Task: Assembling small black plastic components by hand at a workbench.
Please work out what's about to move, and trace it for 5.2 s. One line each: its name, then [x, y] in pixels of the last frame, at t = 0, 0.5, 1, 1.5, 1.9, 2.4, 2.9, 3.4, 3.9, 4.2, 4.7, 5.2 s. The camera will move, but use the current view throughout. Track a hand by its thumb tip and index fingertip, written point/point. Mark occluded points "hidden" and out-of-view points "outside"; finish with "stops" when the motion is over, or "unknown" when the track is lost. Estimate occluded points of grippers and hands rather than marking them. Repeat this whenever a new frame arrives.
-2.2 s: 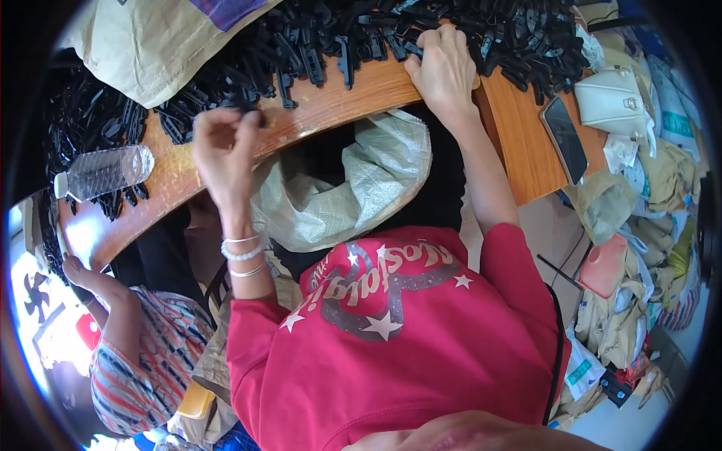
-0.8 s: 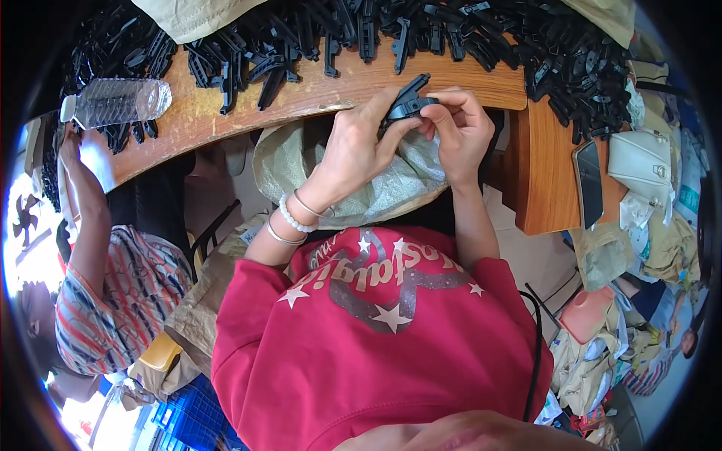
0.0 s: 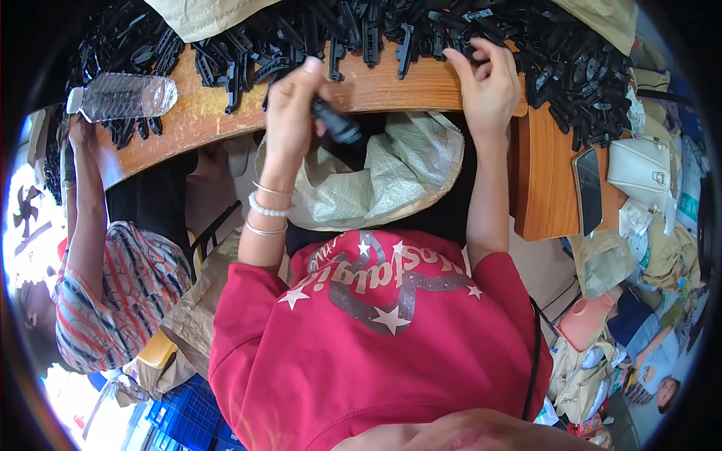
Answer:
long black plastic clip lever: [335, 60] [330, 67] [375, 97] [373, 127] hidden hidden hidden hidden hidden hidden hidden hidden
short black plastic clip cover: [468, 54] [416, 76] [383, 107] [380, 133] hidden hidden hidden hidden hidden hidden hidden hidden
long black plastic clip lever: [405, 51] [405, 51] [405, 51] [405, 51] [415, 51] [415, 47] [413, 72] hidden hidden hidden hidden hidden
short black plastic clip cover: hidden [451, 51] [451, 51] [451, 51] [456, 53] [420, 78] [409, 84] hidden hidden hidden hidden hidden
long black plastic clip lever: hidden hidden hidden hidden hidden hidden [370, 42] [370, 50] [397, 48] [399, 61] [401, 82] hidden
short black plastic clip cover: hidden hidden hidden hidden hidden hidden [414, 49] [419, 52] [432, 70] [413, 78] [397, 92] hidden
left hand: [315, 64]/[334, 94] [331, 77]/[321, 82] [377, 119]/[375, 96] [381, 140]/[376, 117] [398, 79]/[421, 63] [403, 55]/[404, 43] [403, 94]/[406, 63] [368, 49]/[363, 45] [388, 62]/[392, 46] [404, 74]/[399, 53] [397, 110]/[390, 86] [368, 59]/[355, 53]
right hand: [450, 54]/[466, 45] [424, 85]/[419, 69] [389, 108]/[392, 90] [421, 89]/[421, 82] [451, 65]/[461, 52] [435, 85]/[432, 66] [419, 88]/[432, 61] [413, 59]/[424, 43] [439, 78]/[438, 62] [423, 83]/[420, 69] [412, 96]/[415, 71] [440, 56]/[453, 46]

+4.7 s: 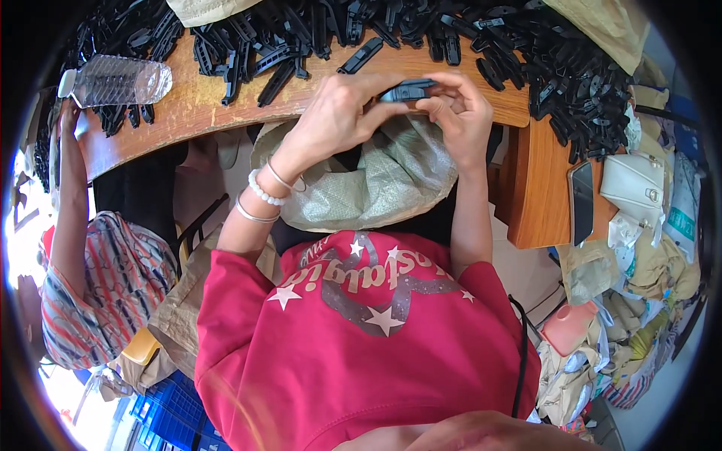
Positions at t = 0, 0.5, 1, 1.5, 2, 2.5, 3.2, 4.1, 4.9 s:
long black plastic clip lever: [360, 56] [369, 49] [405, 74] [405, 81] [335, 72] hidden hidden hidden hidden
short black plastic clip cover: [452, 48] [449, 48] [412, 88] [407, 95] [344, 85] hidden hidden hidden hidden
long black plastic clip lever: hidden hidden hidden hidden hidden [357, 35] [368, 71] hidden hidden
short black plastic clip cover: hidden hidden hidden hidden [430, 48] [441, 67] [400, 92] hidden hidden
long black plastic clip lever: hidden hidden hidden hidden hidden hidden [384, 74] [384, 74] [400, 87]
short black plastic clip cover: hidden hidden hidden hidden hidden hidden [435, 56] [435, 56] [405, 102]
left hand: [403, 112]/[398, 87] [376, 57]/[363, 50] [391, 66]/[401, 65] [403, 105]/[400, 76] [362, 40]/[349, 61] [361, 45]/[343, 48] [367, 80]/[366, 74] [386, 115]/[372, 102] [386, 79]/[397, 76]
right hand: [418, 99]/[423, 74] [447, 60]/[462, 51] [434, 91]/[430, 77] [419, 95]/[427, 66] [414, 50]/[433, 40] [433, 73]/[450, 61] [413, 92]/[407, 77] [430, 69]/[443, 60] [425, 105]/[423, 90]

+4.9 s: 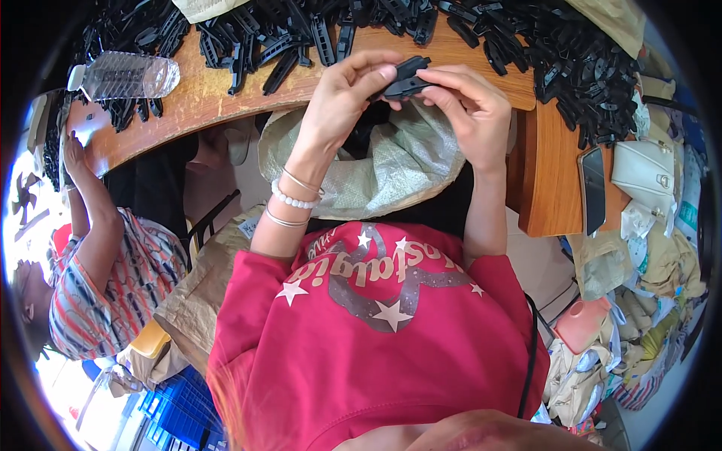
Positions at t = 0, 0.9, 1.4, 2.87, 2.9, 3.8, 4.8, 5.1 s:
long black plastic clip lever: [345, 41] [345, 41] [360, 44] [407, 78] [408, 79] hidden hidden hidden
short black plastic clip cover: [463, 32] [469, 33] [452, 43] [408, 91] [409, 91] hidden hidden hidden
long black plastic clip lever: hidden hidden hidden [362, 45] [362, 45] [374, 48] [399, 72] [347, 69]
short black plastic clip cover: hidden hidden hidden hidden hidden [485, 20] [401, 84] [353, 81]
left hand: [388, 65]/[400, 62] [364, 62]/[351, 72] [324, 42]/[341, 15] [399, 109]/[393, 76] [399, 110]/[394, 77] [373, 58]/[363, 53] [405, 99]/[402, 66] [363, 21]/[371, 49]
right hand: [428, 88]/[425, 73] [456, 40]/[471, 30] [453, 50]/[453, 34] [416, 96]/[426, 64] [417, 97]/[426, 66] [474, 28]/[483, 18] [418, 85]/[417, 61] [459, 30]/[463, 21]

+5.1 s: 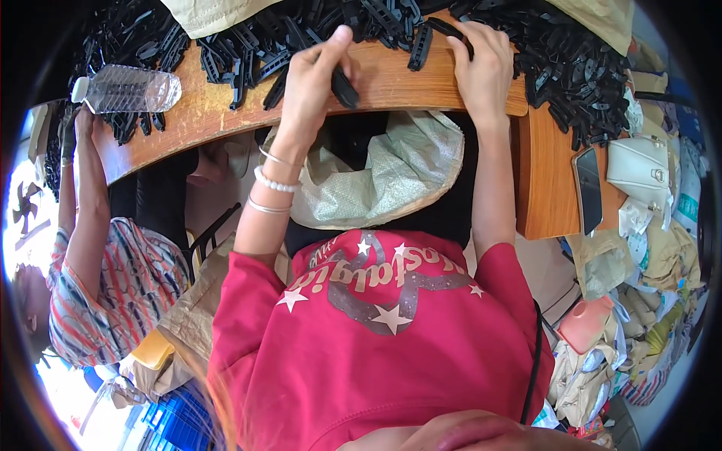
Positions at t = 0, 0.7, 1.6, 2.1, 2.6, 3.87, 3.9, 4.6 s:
long black plastic clip lever: hidden [387, 50] [394, 85] [391, 109] hidden hidden hidden hidden
short black plastic clip cover: [447, 29] [442, 61] [400, 97] [398, 118] hidden hidden hidden hidden
long black plastic clip lever: [420, 47] [420, 47] [420, 47] [420, 47] [419, 49] [409, 78] [409, 78] hidden
short black plastic clip cover: hidden hidden hidden [483, 63] [486, 56] [413, 91] [413, 91] hidden
short black plastic clip cover: hidden hidden [462, 44] [462, 44] [462, 44] [462, 44] [462, 44] [448, 58]
left hand: [354, 36]/[363, 63] [382, 61]/[376, 47] [398, 113]/[387, 87] [393, 136]/[380, 111] [431, 81]/[422, 66] [406, 106]/[405, 79] [406, 107]/[405, 80] [378, 20]/[362, 22]
right hand: [447, 39]/[451, 30] [448, 63]/[451, 56] [413, 99]/[422, 70] [416, 107]/[421, 92] [481, 70]/[489, 58] [423, 92]/[438, 67] [423, 93]/[438, 67] [445, 57]/[452, 47]

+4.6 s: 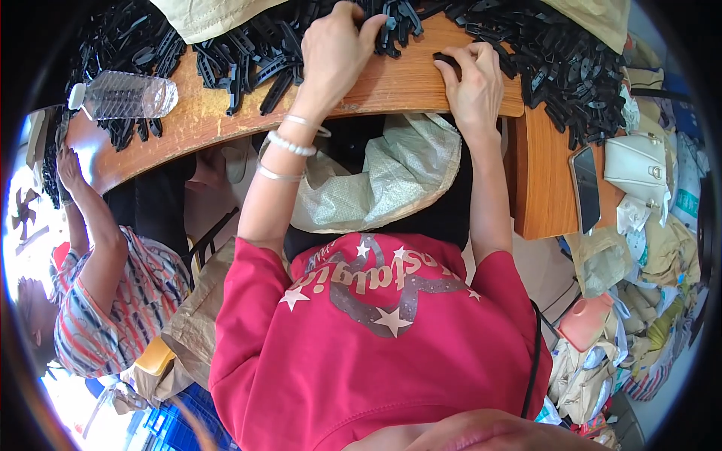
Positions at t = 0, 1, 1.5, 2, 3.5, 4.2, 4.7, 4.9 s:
long black plastic clip lever: [363, 18] [399, 89] [391, 119] hidden hidden hidden hidden hidden
short black plastic clip cover: [447, 61] [407, 102] [400, 128] hidden hidden hidden hidden hidden
short black plastic clip cover: hidden [485, 57] [485, 57] [457, 60] hidden hidden hidden hidden
long black plastic clip lever: hidden hidden hidden hidden [344, 35] [364, 62] [395, 80] [399, 80]
short black plastic clip cover: hidden hidden hidden hidden hidden [411, 76] [405, 94] [407, 93]
left hand: [377, 24]/[362, 25] [407, 116]/[402, 95] [391, 145]/[386, 122] [379, 52]/[399, 35] [385, 133]/[376, 117] [369, 60]/[360, 58] [410, 111]/[399, 78] [407, 106]/[399, 76]
right hand: [444, 60]/[451, 50] [417, 104]/[418, 85] [414, 118]/[419, 102] [460, 67]/[464, 60] [469, 64]/[475, 57] [425, 83]/[419, 64] [417, 90]/[417, 83] [417, 92]/[420, 78]

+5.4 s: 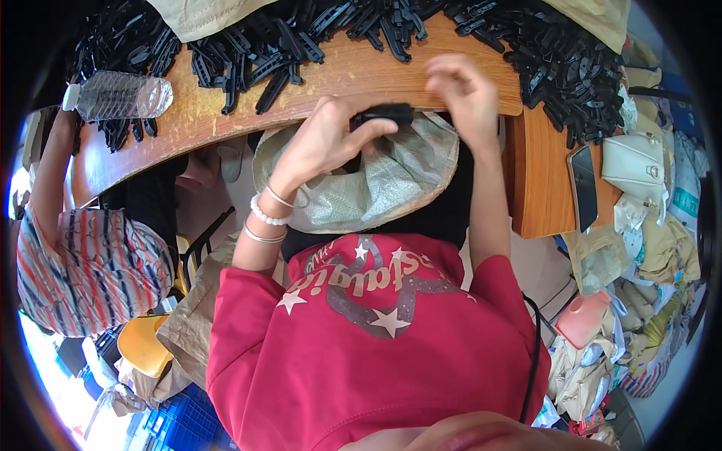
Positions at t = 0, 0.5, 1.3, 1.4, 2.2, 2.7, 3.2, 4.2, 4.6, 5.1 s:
long black plastic clip lever: hidden [366, 21] [387, 79] [387, 77] hidden hidden hidden hidden hidden hidden
short black plastic clip cover: hidden [457, 55] [390, 92] [387, 93] hidden hidden hidden hidden hidden hidden
long black plastic clip lever: hidden hidden [365, 38] [365, 38] [361, 41] [373, 46] [384, 68] [324, 61] hidden hidden
short black plastic clip cover: hidden [453, 32] [453, 32] [453, 32] [445, 45] [421, 77] [394, 78] [329, 72] hidden hidden
long black plastic clip lever: hidden hidden hidden hidden hidden hidden hidden [392, 39] [392, 46] [366, 67]
left hand: [395, 132]/[387, 108] [372, 30]/[356, 22] [391, 104]/[386, 88] [390, 105]/[385, 82] [362, 33]/[349, 36] [371, 45]/[370, 37] [396, 86]/[393, 71] [306, 17]/[334, 51] [395, 40]/[370, 43] [365, 66]/[372, 60]
right hand: [435, 72]/[439, 64] [442, 57]/[453, 50] [405, 103]/[404, 81] [403, 100]/[406, 67] [453, 53]/[453, 40] [438, 76]/[426, 65] [406, 84]/[404, 65] [442, 28]/[445, 8] [455, 69]/[446, 50] [439, 84]/[442, 71]

